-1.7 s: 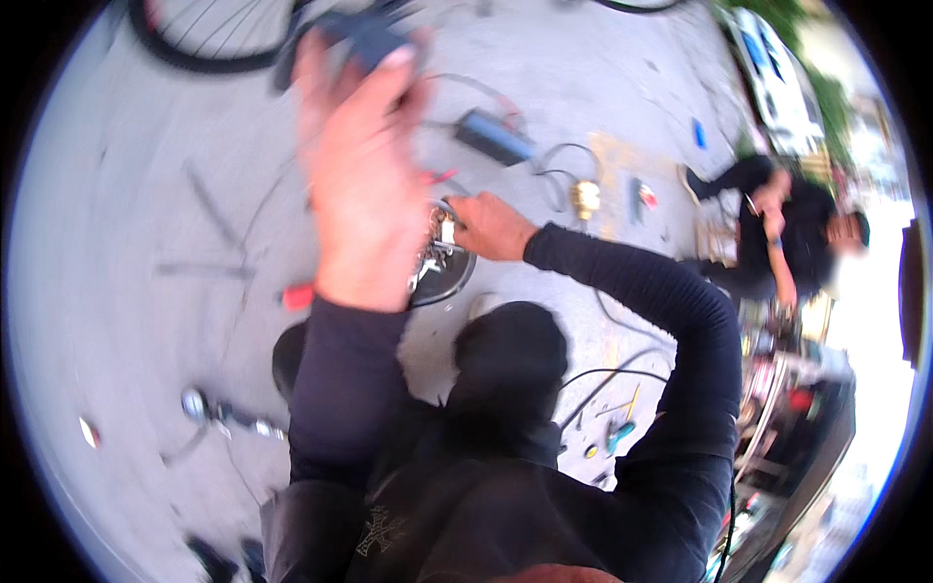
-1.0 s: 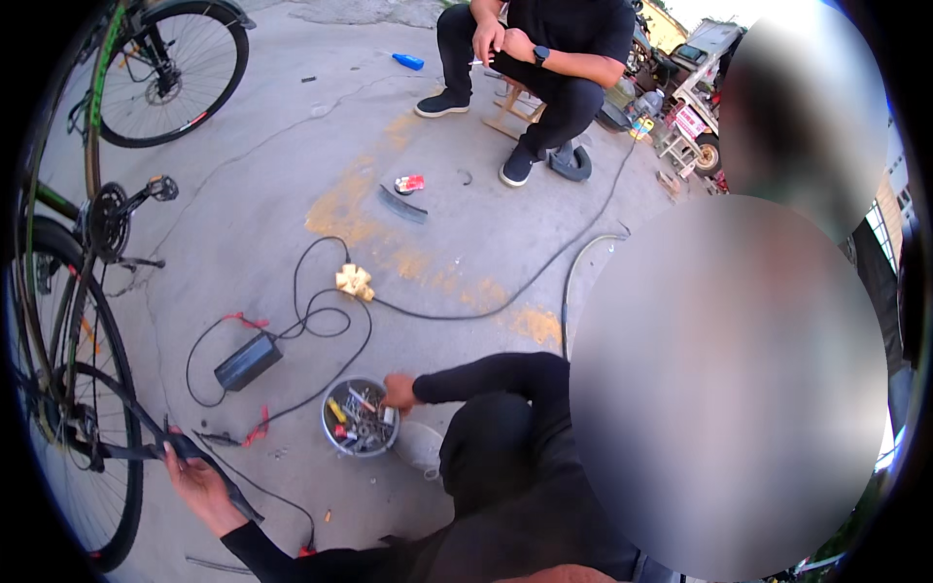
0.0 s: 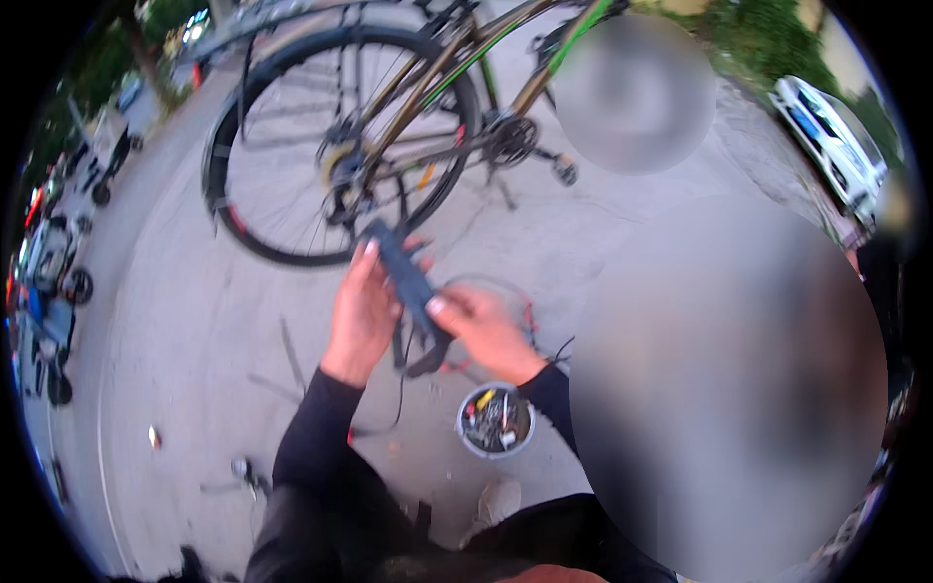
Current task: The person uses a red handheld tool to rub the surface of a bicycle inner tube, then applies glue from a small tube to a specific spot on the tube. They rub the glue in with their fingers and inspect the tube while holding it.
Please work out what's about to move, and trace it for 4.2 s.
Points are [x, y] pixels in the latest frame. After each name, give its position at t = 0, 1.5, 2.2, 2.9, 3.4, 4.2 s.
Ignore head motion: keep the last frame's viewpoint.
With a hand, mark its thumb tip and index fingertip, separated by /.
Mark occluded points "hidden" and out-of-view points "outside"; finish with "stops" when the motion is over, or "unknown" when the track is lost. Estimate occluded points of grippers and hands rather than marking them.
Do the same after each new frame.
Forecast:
black bicycle inner tube: [404, 274] [418, 306] [404, 345] [372, 350] [360, 336] [326, 316]
small red and white glue tube: hidden hidden hidden hidden [495, 399] [350, 263]
left hand: [373, 242]/[399, 235] [394, 286]/[416, 287] [400, 314]/[406, 315] [361, 342]/[369, 327] [367, 366]/[355, 306] [331, 347]/[309, 282]
right hand: [443, 302]/[434, 300] [436, 344]/[448, 361] [494, 384]/[498, 391] [478, 410]/[490, 411] [492, 403]/[493, 401] [369, 247]/[352, 250]

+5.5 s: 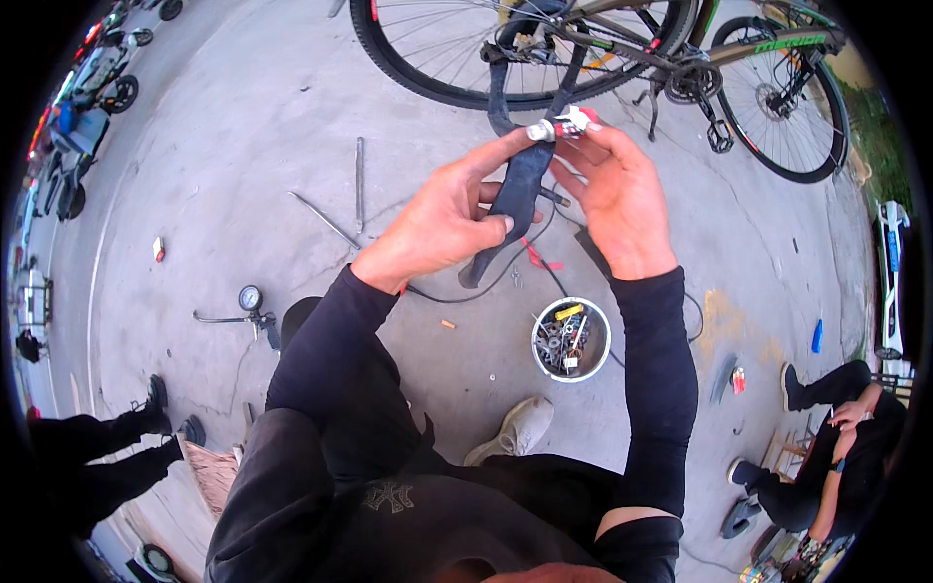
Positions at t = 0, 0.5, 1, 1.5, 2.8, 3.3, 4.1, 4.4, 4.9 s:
black bicycle inner tube: [523, 178] [500, 176] [492, 211] [482, 197] [499, 190] [496, 187] [505, 174] [513, 172] [520, 175]
small red and white glue tube: [566, 125] [548, 122] [539, 130] [515, 136] [534, 145] [532, 149] [557, 143] stops
small white glue cap: [536, 131] [514, 134] [501, 142] hidden [496, 146] [504, 150] [485, 142] [482, 142] [488, 147]
left hand: [503, 228]/[530, 141] [493, 210]/[515, 128] [498, 152]/[505, 135] [466, 142]/[480, 137] [477, 140]/[497, 157] [492, 139]/[500, 163] [463, 126]/[488, 156] [457, 125]/[488, 155] [463, 128]/[496, 157]
right hand: [599, 129]/[578, 121] [580, 124]/[560, 103] [565, 133]/[549, 113] [517, 133]/[510, 132] [554, 136]/[533, 148] [553, 137]/[529, 149] [585, 134]/[556, 139] [578, 139]/[561, 144] [567, 139]/[554, 142]

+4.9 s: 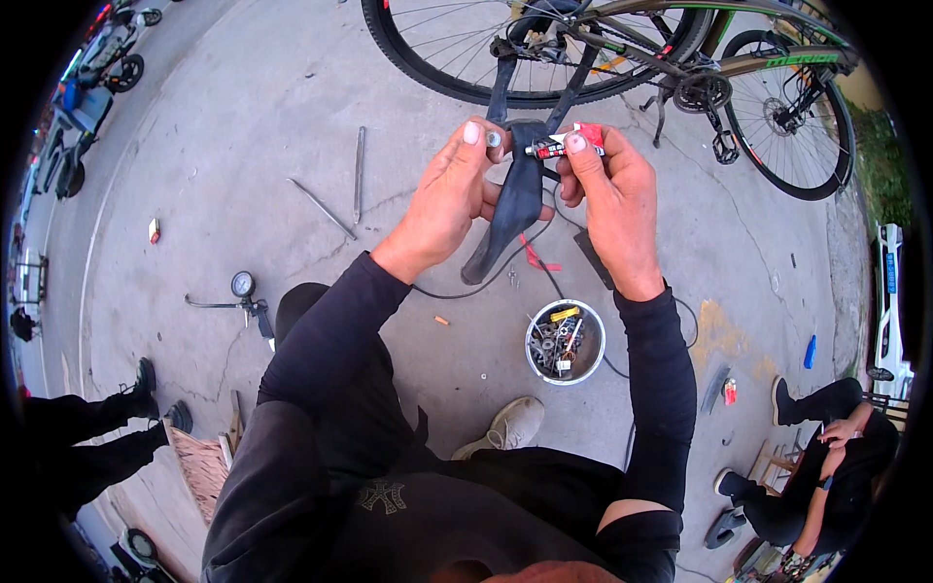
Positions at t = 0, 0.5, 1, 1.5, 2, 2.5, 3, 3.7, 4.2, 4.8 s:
small red and white glue tube: [566, 144] [565, 150] [564, 158] [568, 147] [566, 150] [566, 164] [568, 157] [563, 173] [559, 155] [575, 159]
small white glue cap: [493, 140] [492, 135] [494, 138] [495, 144] [494, 140] [496, 138] [494, 139] [495, 137] [509, 148] [527, 152]
left hand: [469, 119]/[501, 151] [467, 116]/[499, 151] [471, 119]/[499, 153] [470, 121]/[501, 159] [468, 119]/[500, 155] [471, 120]/[506, 149] [470, 117]/[505, 149] [471, 119]/[503, 146] [482, 129]/[515, 155] [526, 149]/[536, 146]
right hand: [575, 136]/[561, 139] [567, 143]/[562, 151] [561, 156]/[563, 158] [567, 144]/[567, 144] [563, 152]/[566, 152] [561, 168]/[566, 166] [565, 160]/[568, 156] [552, 178]/[559, 178] [560, 171]/[557, 147] [583, 165]/[571, 157]

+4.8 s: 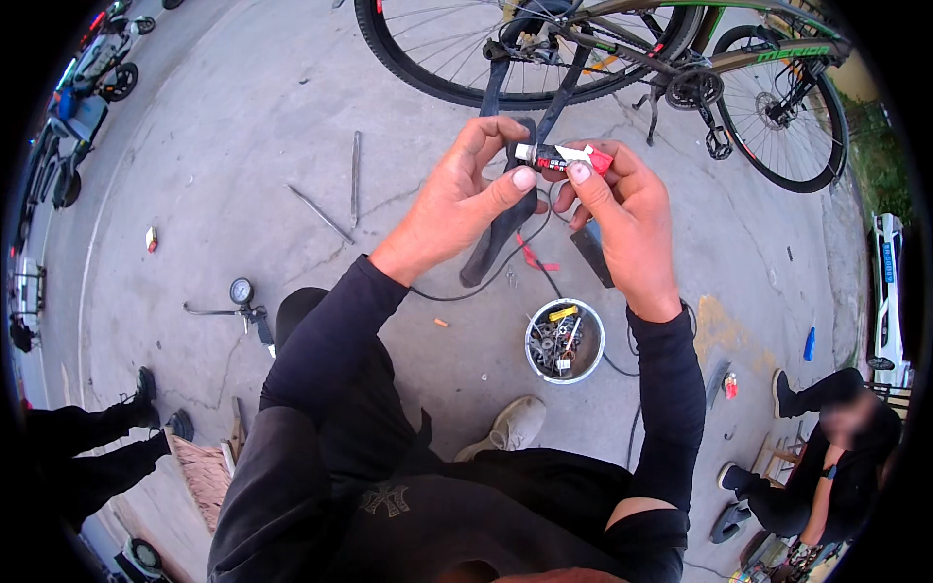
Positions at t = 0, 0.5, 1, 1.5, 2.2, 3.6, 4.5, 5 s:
black bicycle inner tube: [519, 182] [516, 179] [505, 181] [551, 166] [514, 151] [502, 172] [521, 179] [476, 175]
left hand: [522, 149]/[531, 146] [516, 142]/[522, 141] [496, 143]/[502, 114] [543, 209]/[541, 103] [459, 124]/[489, 131] [477, 123]/[500, 141] [508, 135]/[515, 160] [460, 135]/[470, 149]
right hand: [578, 163]/[566, 156] [576, 160]/[562, 157] [612, 170]/[577, 162] [583, 306]/[594, 291] [538, 177]/[535, 171] [512, 210]/[514, 221] [549, 226]/[588, 173] [482, 219]/[510, 184]

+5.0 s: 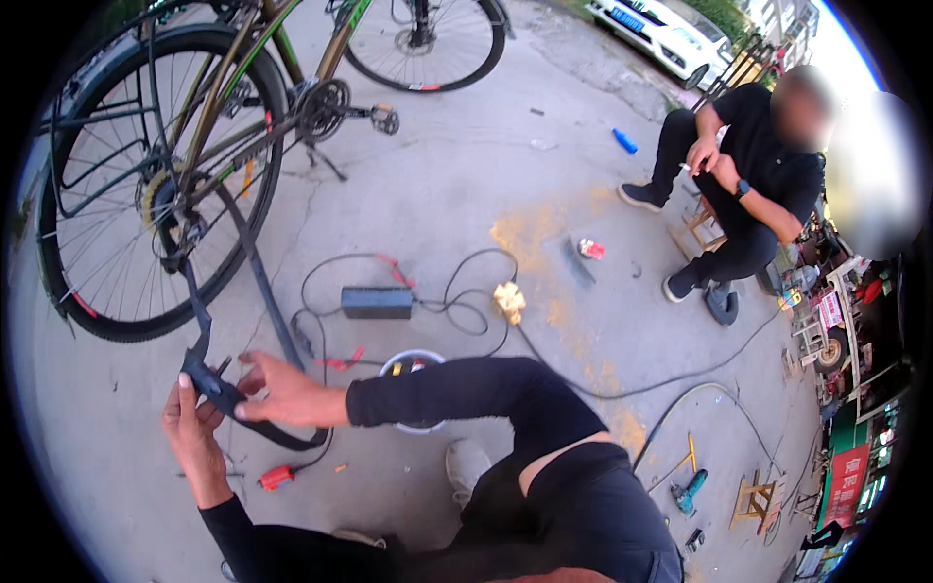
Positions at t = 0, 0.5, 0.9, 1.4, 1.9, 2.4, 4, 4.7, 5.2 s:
black bicycle inner tube: [213, 386] [212, 381] [203, 377] [192, 365] [213, 371] [205, 363] [208, 376] stops
left hand: [177, 376]/[196, 371] [180, 376]/[187, 374] [168, 375]/[171, 353] [209, 401]/[161, 341] [231, 411]/[184, 335] [225, 411]/[179, 338] [226, 409]/[172, 332] stops
right hand: [240, 411]/[241, 360] [245, 397]/[238, 335] [235, 389]/[226, 325] [235, 385]/[218, 312] [252, 407]/[188, 362] [263, 414]/[205, 381] [271, 413]/[214, 381] [258, 410]/[207, 373] [266, 423]/[211, 387]

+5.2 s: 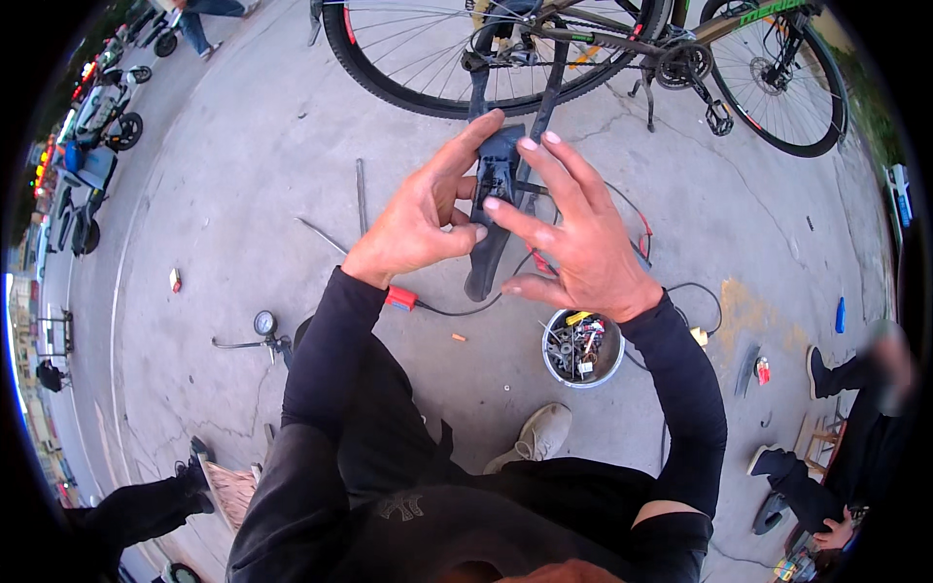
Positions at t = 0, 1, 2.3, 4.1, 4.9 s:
black bicycle inner tube: [496, 178] [494, 169] [503, 180] [506, 196] [513, 179]
left hand: [475, 225]/[492, 111] [490, 231]/[483, 101] [484, 225]/[480, 96] [489, 240]/[479, 115] [493, 222]/[490, 93]
right hand: [510, 269]/[500, 195] [507, 248]/[504, 161] [525, 254]/[519, 186] [518, 264]/[514, 203] [518, 231]/[512, 163]

